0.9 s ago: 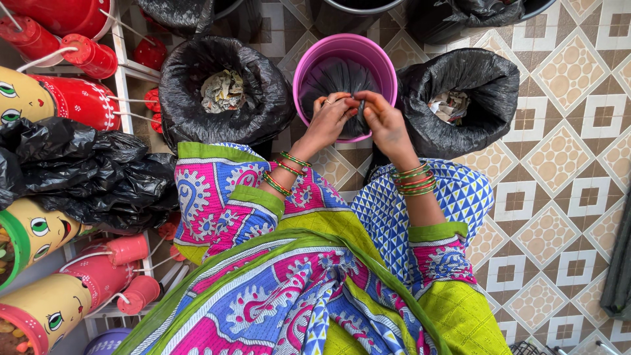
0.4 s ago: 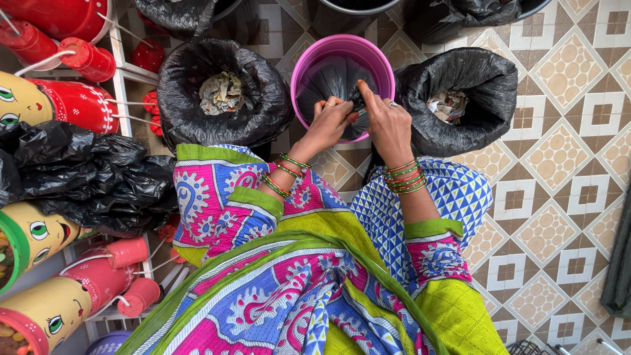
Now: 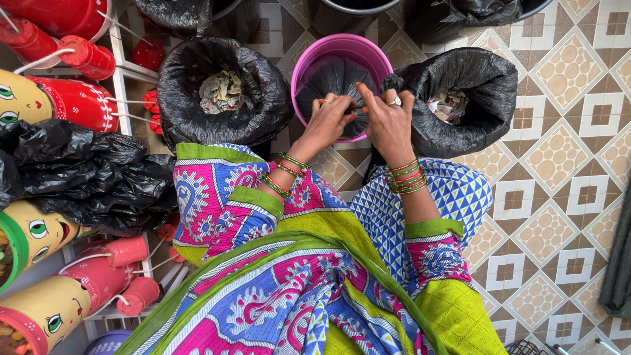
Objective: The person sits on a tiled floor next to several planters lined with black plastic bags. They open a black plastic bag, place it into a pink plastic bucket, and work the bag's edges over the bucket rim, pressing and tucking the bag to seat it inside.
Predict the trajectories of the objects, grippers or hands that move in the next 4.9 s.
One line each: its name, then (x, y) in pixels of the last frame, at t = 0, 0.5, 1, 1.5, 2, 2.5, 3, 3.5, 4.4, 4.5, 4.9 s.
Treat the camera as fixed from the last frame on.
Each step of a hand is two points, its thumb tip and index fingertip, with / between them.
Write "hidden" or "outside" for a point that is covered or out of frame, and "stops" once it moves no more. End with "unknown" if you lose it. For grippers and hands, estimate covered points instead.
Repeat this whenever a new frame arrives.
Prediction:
left hand: (354, 117)/(353, 105) (355, 119)/(354, 105) (347, 114)/(347, 89) (353, 118)/(354, 97) (351, 119)/(352, 113) (355, 113)/(353, 105) (354, 113)/(351, 108) (358, 114)/(360, 108) (345, 114)/(351, 102) (346, 121)/(354, 106) (352, 125)/(354, 110)
right hand: (368, 105)/(358, 81) (360, 112)/(362, 96) (355, 116)/(361, 88) (367, 110)/(362, 93) (356, 114)/(366, 99) (372, 103)/(379, 92) (372, 112)/(365, 85) (371, 107)/(384, 83) (356, 126)/(354, 115) (358, 124)/(356, 114) (360, 121)/(355, 109)

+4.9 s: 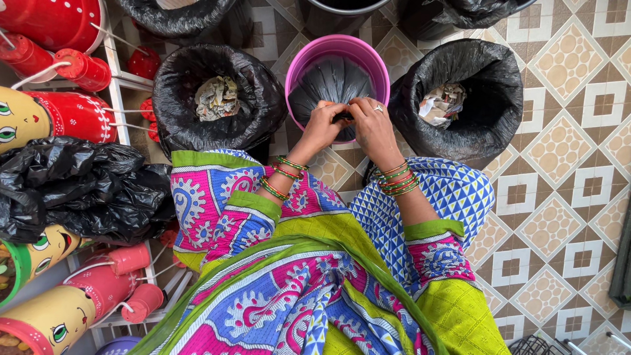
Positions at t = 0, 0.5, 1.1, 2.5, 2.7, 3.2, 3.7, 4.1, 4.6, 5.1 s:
left hand: (348, 123)/(350, 108) (346, 121)/(346, 110) (348, 125)/(348, 102) (337, 100)/(328, 103) (334, 100)/(327, 100) (331, 106)/(331, 103) (332, 106)/(325, 101) (337, 105)/(332, 101) (350, 128)/(344, 102) (334, 124)/(341, 110)
right hand: (355, 119)/(349, 108) (354, 119)/(354, 108) (354, 110)/(358, 107) (342, 119)/(350, 115) (339, 122)/(346, 113) (342, 117)/(344, 113) (332, 127)/(338, 129) (338, 121)/(339, 126) (348, 115)/(349, 114) (354, 113)/(348, 115)

